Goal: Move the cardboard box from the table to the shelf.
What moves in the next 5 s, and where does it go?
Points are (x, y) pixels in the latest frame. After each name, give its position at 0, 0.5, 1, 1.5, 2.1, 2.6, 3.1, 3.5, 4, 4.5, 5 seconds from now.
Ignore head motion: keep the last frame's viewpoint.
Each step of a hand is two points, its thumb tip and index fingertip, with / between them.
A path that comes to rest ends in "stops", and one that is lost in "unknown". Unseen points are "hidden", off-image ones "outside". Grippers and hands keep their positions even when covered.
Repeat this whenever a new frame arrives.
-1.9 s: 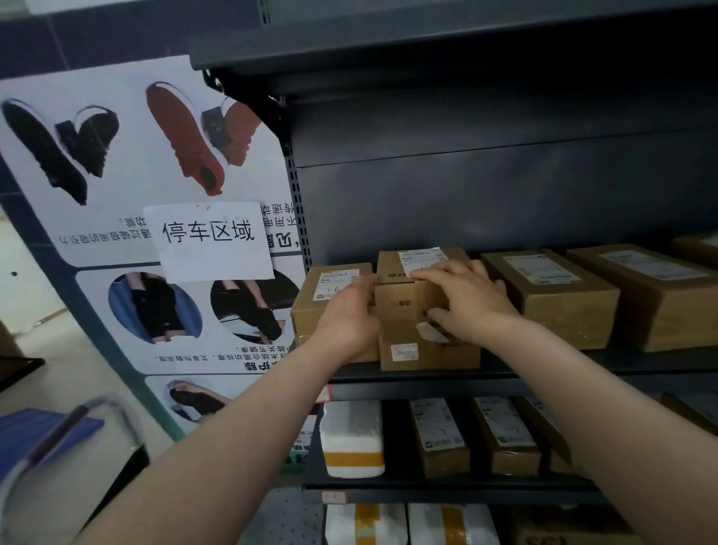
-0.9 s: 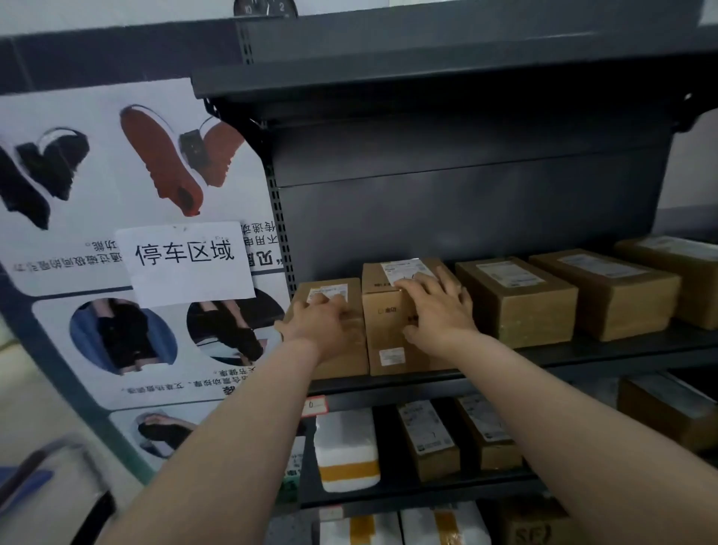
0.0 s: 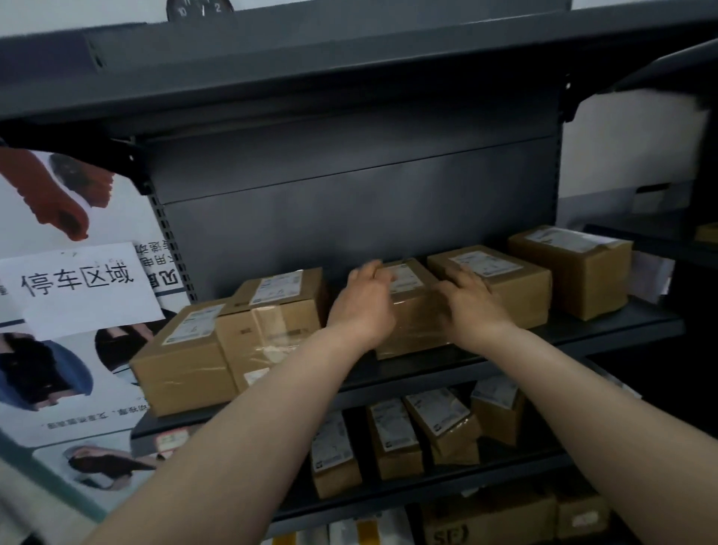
cardboard box with shiny taped front: (406, 308) (403, 306) (390, 318) (380, 314) (382, 319) stops
wide cardboard box with white label: (499, 285) (499, 285) (499, 285) (487, 289) (486, 291) (474, 302) (470, 288) (470, 288) (475, 295) (475, 297) (476, 302)
narrow tall cardboard box with white label: (572, 269) (572, 269) (572, 269) (572, 269) (572, 269) (572, 269) (563, 271) (552, 277) (515, 284) (515, 285) (525, 281)
left hand: (384, 296)/(392, 266) (398, 313)/(396, 287) (383, 338)/(386, 295) (436, 303)/(429, 278) (494, 291)/(488, 274) (470, 302)/(470, 296) (575, 277)/(573, 256) (577, 269)/(573, 256) (538, 296)/(532, 256) (522, 298)/(515, 253) (520, 344)/(512, 300)
right hand: (440, 310)/(432, 275) (439, 311)/(428, 278) (440, 333)/(419, 287) (514, 299)/(494, 265) (529, 292)/(504, 265) (517, 309)/(488, 277) (617, 277)/(608, 232) (608, 282)/(591, 239) (563, 290)/(547, 250) (565, 286)/(545, 245) (567, 360)/(544, 309)

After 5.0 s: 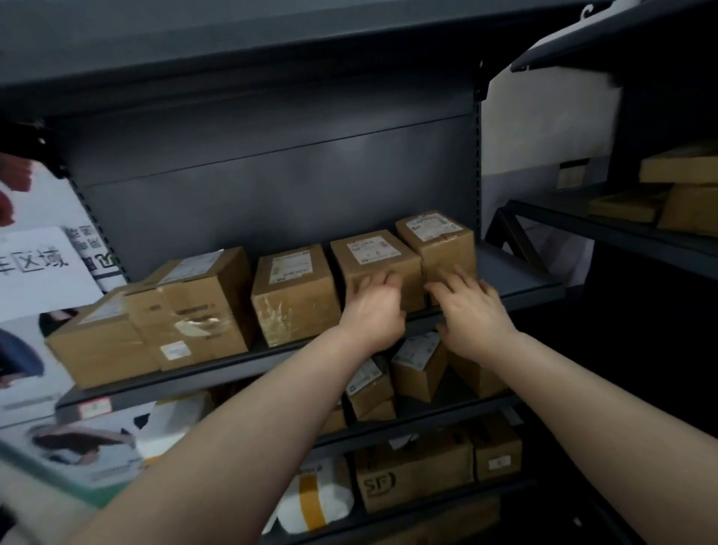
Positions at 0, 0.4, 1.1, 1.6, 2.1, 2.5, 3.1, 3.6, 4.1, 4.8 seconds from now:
small flat labeled cardboard box: (263, 410) (263, 410) (263, 410) (263, 410) (263, 410) (263, 410) (256, 413) (263, 401) (264, 405) (230, 419)
small flat labeled cardboard box: (321, 399) (321, 399) (321, 399) (321, 399) (321, 399) (321, 399) (321, 399) (317, 395) (310, 401) (278, 412)
left hand: (401, 311)/(399, 272) (348, 412)/(345, 376) (317, 483)/(306, 447) (219, 490)/(217, 459) (138, 482)/(137, 472) (140, 479)/(135, 434) (180, 519)/(179, 506) (262, 438)/(264, 408) (271, 440)/(276, 402) (259, 446)/(256, 401)
right hand: (440, 323)/(426, 279) (435, 412)/(412, 367) (394, 473)/(379, 426) (283, 477)/(274, 442) (220, 459)/(212, 429) (198, 464)/(194, 412) (231, 466)/(230, 430) (308, 436)/(304, 400) (305, 441)/(290, 410) (303, 436)/(288, 407)

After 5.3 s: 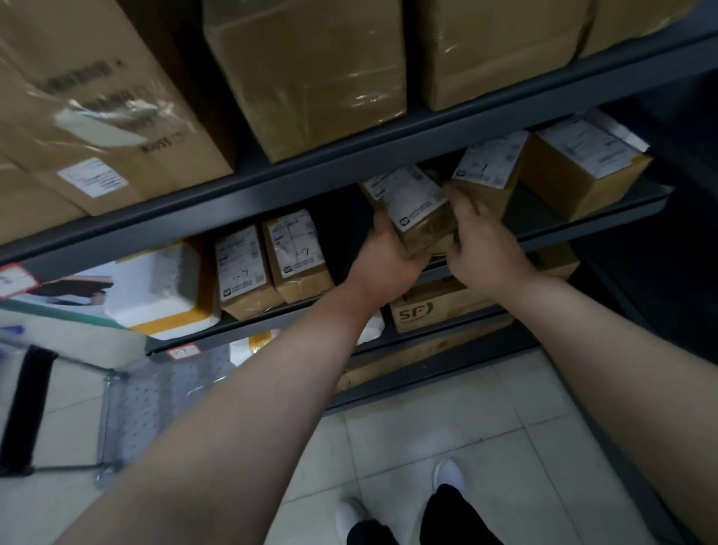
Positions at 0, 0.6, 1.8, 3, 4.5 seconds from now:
small flat labeled cardboard box: (411, 205) (357, 230) (352, 238) stops
small flat labeled cardboard box: (438, 245) (421, 207) (398, 221) stops
small upright labeled cardboard box: (489, 171) (489, 171) (491, 172) (452, 188) (435, 202)
small labeled cardboard box with yellowish tape: (583, 163) (583, 163) (545, 173) (479, 188) (474, 181)
left hand: (428, 251)/(388, 202) (376, 279)/(374, 225) (518, 204)/(511, 151) (498, 207)/(479, 181) (502, 344)/(493, 304)
right hand: (451, 243)/(444, 182) (419, 254)/(392, 208) (599, 203)/(586, 149) (539, 197)/(519, 173) (572, 335)/(565, 311)

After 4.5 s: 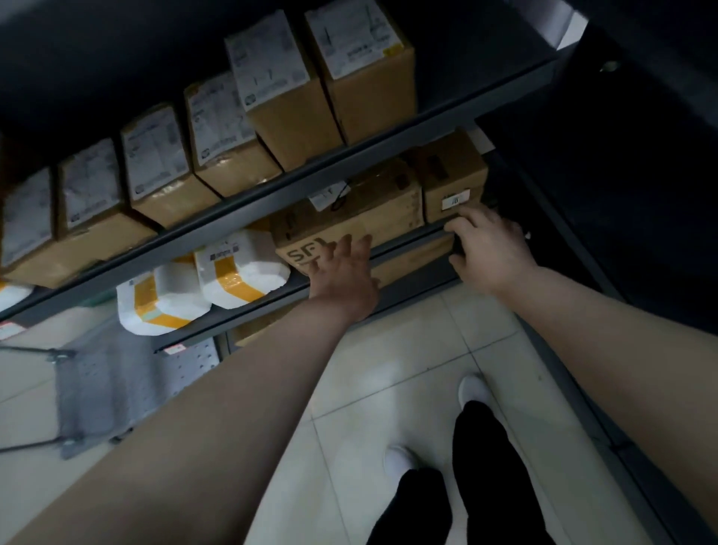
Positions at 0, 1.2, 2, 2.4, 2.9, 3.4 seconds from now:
white foam box with orange tape: (240, 266) (240, 266) (234, 256) (254, 249) (259, 244) (259, 244)
left hand: (374, 275)/(365, 229) (353, 270)/(339, 219) (240, 295)/(229, 263) (256, 291)/(244, 254) (155, 331)/(134, 300) (144, 328)/(130, 299)
right hand: (455, 255)/(450, 227) (429, 234)/(418, 188) (293, 275)/(277, 244) (305, 274)/(280, 240) (212, 310)/(181, 282) (165, 319)/(154, 288)

